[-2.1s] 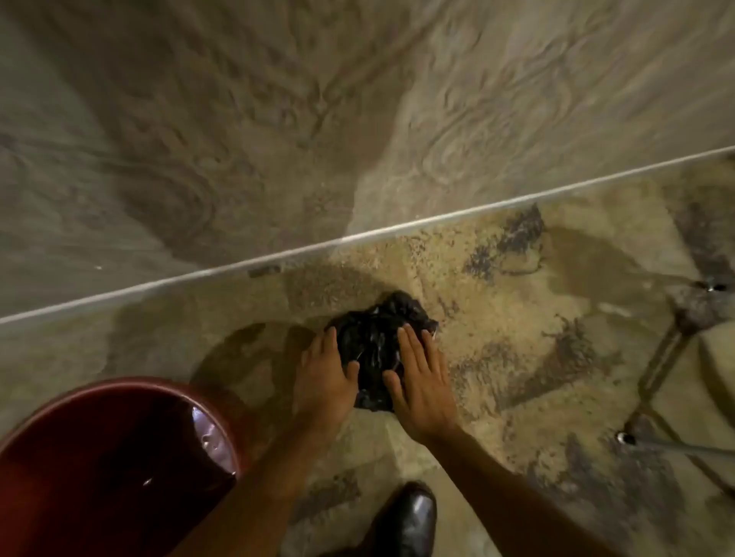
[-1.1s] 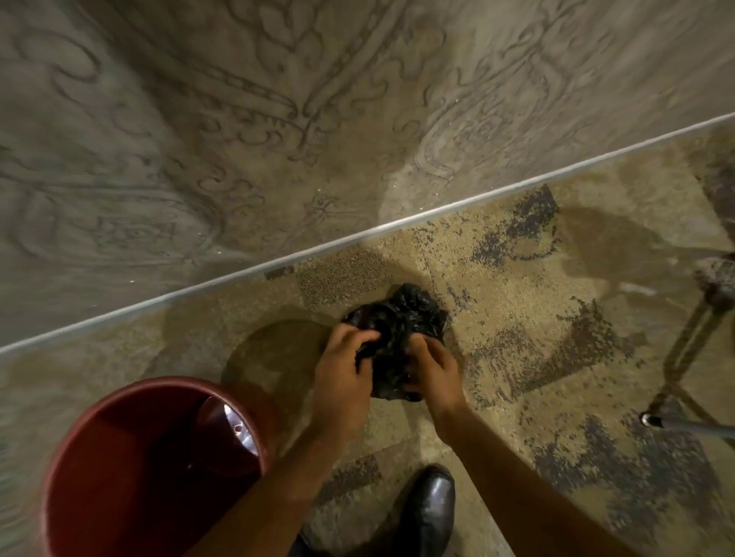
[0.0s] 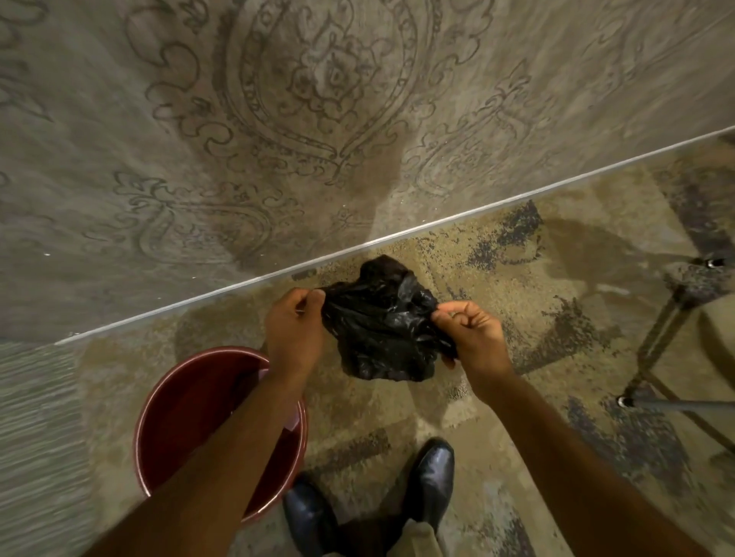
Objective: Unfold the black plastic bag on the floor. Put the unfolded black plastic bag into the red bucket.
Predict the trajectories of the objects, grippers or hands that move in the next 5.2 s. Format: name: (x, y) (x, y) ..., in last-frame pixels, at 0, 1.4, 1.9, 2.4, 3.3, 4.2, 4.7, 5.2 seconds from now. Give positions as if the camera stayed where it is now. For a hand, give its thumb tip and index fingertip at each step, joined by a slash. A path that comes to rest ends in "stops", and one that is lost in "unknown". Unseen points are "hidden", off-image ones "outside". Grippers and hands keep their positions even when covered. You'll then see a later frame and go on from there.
black plastic bag: (385, 331) (447, 340) (380, 366) (391, 367) (210, 429) (201, 486) (223, 449) (238, 391)
left hand: (317, 291)/(327, 299) (378, 361)/(388, 352) (390, 319)/(400, 303) (344, 291)/(362, 278) (65, 447)/(94, 418) (89, 466)/(85, 466) (121, 434)/(135, 408) (141, 403)/(153, 366)
right hand: (434, 317)/(436, 313) (533, 319)/(523, 310) (431, 341)/(417, 330) (465, 320)/(449, 304) (328, 448)/(307, 402) (296, 430)/(291, 412) (305, 429)/(297, 427) (306, 370)/(292, 345)

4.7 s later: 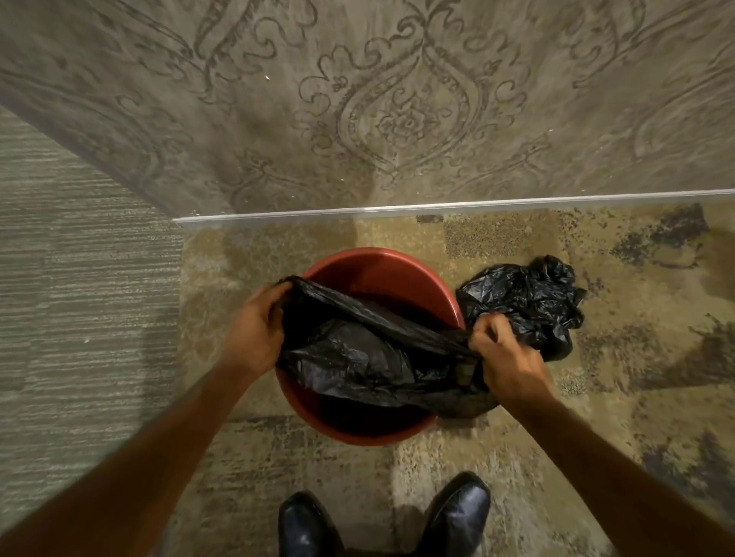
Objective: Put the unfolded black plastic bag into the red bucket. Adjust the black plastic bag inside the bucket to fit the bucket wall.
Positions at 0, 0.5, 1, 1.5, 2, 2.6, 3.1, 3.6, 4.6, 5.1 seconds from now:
black plastic bag: (377, 354) (384, 303) (377, 298) (373, 337) (367, 335) (360, 341) (365, 364) (368, 352) (368, 352) (360, 361)
left hand: (276, 305)/(293, 283) (289, 284)/(301, 253) (278, 293)/(300, 274) (286, 363)/(296, 331) (261, 379)/(264, 347) (294, 439)/(297, 415) (330, 485)/(321, 444) (294, 439)/(287, 414) (352, 409)/(349, 366) (338, 409)/(335, 396)
right hand: (478, 356)/(471, 351) (478, 297)/(467, 265) (453, 283)/(450, 293) (475, 369)/(459, 363) (457, 399)/(445, 399) (442, 402)/(436, 390) (438, 422)/(427, 416) (477, 404)/(482, 387) (366, 387)/(377, 384) (358, 325)/(379, 309)

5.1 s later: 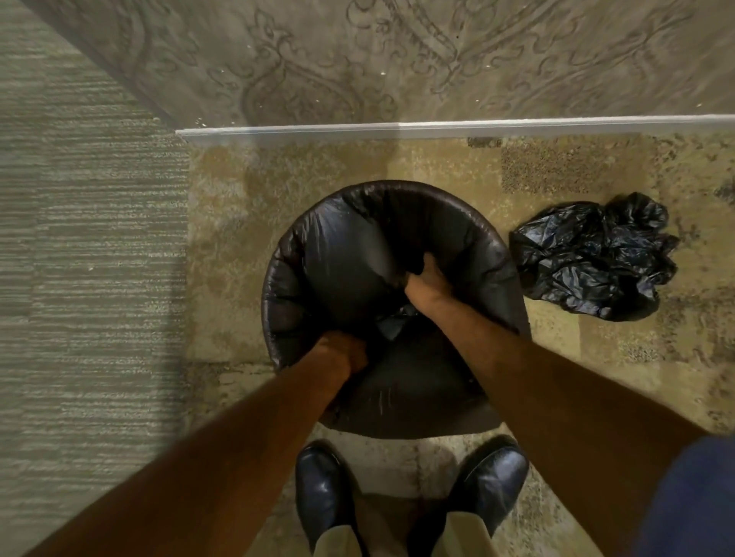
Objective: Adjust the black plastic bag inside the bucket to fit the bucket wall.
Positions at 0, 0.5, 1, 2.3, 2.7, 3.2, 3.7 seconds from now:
black plastic bag: (393, 308) (403, 338) (403, 291) (400, 288) (403, 286) (400, 291) (303, 181)
red bucket: (393, 310) (393, 310) (393, 310) (393, 310) (393, 310) (402, 300) (296, 177)
left hand: (364, 361)/(360, 346) (388, 350)/(382, 327) (411, 257)/(410, 235) (376, 448)/(382, 360) (361, 409)/(386, 361) (309, 324)/(303, 283) (210, 233)/(210, 186)
right hand: (394, 265)/(418, 248) (406, 330)/(417, 312) (387, 354)/(402, 352) (461, 407)/(452, 337) (478, 375)/(483, 303) (493, 336)/(506, 301) (407, 208)/(413, 182)

